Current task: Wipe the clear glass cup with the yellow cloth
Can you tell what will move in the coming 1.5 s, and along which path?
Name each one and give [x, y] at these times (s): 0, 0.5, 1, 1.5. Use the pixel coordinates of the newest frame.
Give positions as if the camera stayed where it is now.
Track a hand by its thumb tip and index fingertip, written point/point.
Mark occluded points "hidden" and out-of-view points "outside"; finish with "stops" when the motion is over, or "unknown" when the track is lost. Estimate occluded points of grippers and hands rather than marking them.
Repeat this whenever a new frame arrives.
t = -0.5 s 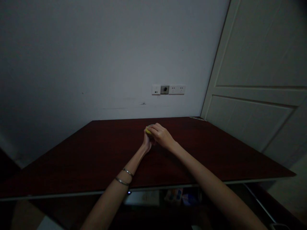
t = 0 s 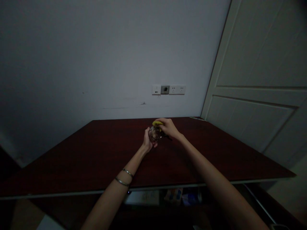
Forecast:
clear glass cup: [154, 134] [150, 133] [147, 132] [150, 132]
yellow cloth: [159, 125] [161, 131] [154, 135] [148, 137]
left hand: [149, 128]/[157, 133] [146, 129]/[154, 131] [143, 131]/[149, 134] [145, 130]/[150, 133]
right hand: [160, 125]/[154, 123] [160, 129]/[157, 127] [155, 137]/[151, 134] [147, 139]/[144, 135]

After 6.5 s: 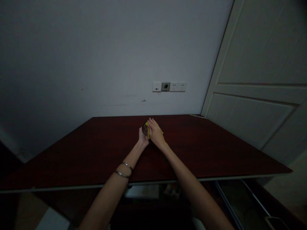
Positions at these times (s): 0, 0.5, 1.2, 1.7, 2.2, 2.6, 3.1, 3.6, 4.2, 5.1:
clear glass cup: [145, 130] hidden hidden [157, 128] [158, 132] [157, 131] [159, 129] [157, 129] [157, 130] [156, 128]
yellow cloth: [150, 130] [158, 130] [159, 130] [164, 127] [162, 130] [161, 129] [165, 127] [163, 127] stops
right hand: [149, 126]/[146, 121] [148, 133]/[143, 126] [152, 129]/[148, 121] [162, 122]/[161, 121] [160, 123]/[155, 126] [161, 125]/[157, 126] [164, 121]/[159, 122] stops

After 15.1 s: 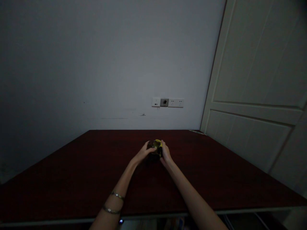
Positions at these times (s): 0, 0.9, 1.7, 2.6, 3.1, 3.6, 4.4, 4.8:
clear glass cup: [153, 146] [153, 145] [151, 145] [149, 148] [144, 147] [146, 148] [146, 151] [149, 147]
yellow cloth: [159, 146] [160, 144] [165, 140] [151, 143] [146, 148] [151, 144] [147, 148] [153, 152]
left hand: [156, 149]/[154, 142] [157, 152]/[153, 142] [147, 141]/[153, 140] [145, 140]/[152, 144] [139, 144]/[143, 144] [141, 144]/[147, 145] [143, 145]/[148, 146] [145, 143]/[151, 145]
right hand: [161, 140]/[156, 141] [162, 139]/[157, 138] [165, 134]/[164, 131] [152, 144]/[145, 140] [149, 151]/[146, 147] [150, 144]/[146, 140] [147, 150]/[142, 145] [155, 156]/[149, 153]

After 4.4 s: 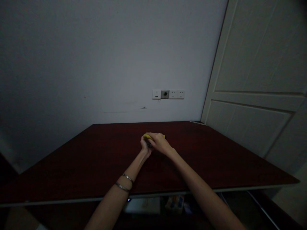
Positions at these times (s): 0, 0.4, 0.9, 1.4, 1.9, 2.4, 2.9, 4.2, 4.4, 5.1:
clear glass cup: [148, 141] [150, 138] [146, 135] [144, 135] [148, 137] [152, 136] [158, 135] [190, 140] [189, 140] [189, 142]
yellow cloth: [149, 137] [155, 141] [156, 143] [153, 149] [156, 149] stops
left hand: [144, 136]/[150, 136] [147, 134]/[152, 135] [141, 133]/[151, 132] [139, 132]/[150, 131] [143, 132]/[150, 131] [145, 130]/[153, 134] [154, 142]/[155, 132] [190, 146]/[187, 139] [189, 147]/[186, 140] [188, 148]/[184, 141]
right hand: [149, 140]/[144, 136] [157, 145]/[151, 142] [158, 144]/[155, 142] [152, 147]/[150, 143] [151, 144]/[152, 126] [153, 143]/[156, 127] [160, 142]/[161, 126] [193, 145]/[190, 131] [193, 145]/[189, 132] [192, 147]/[189, 133]

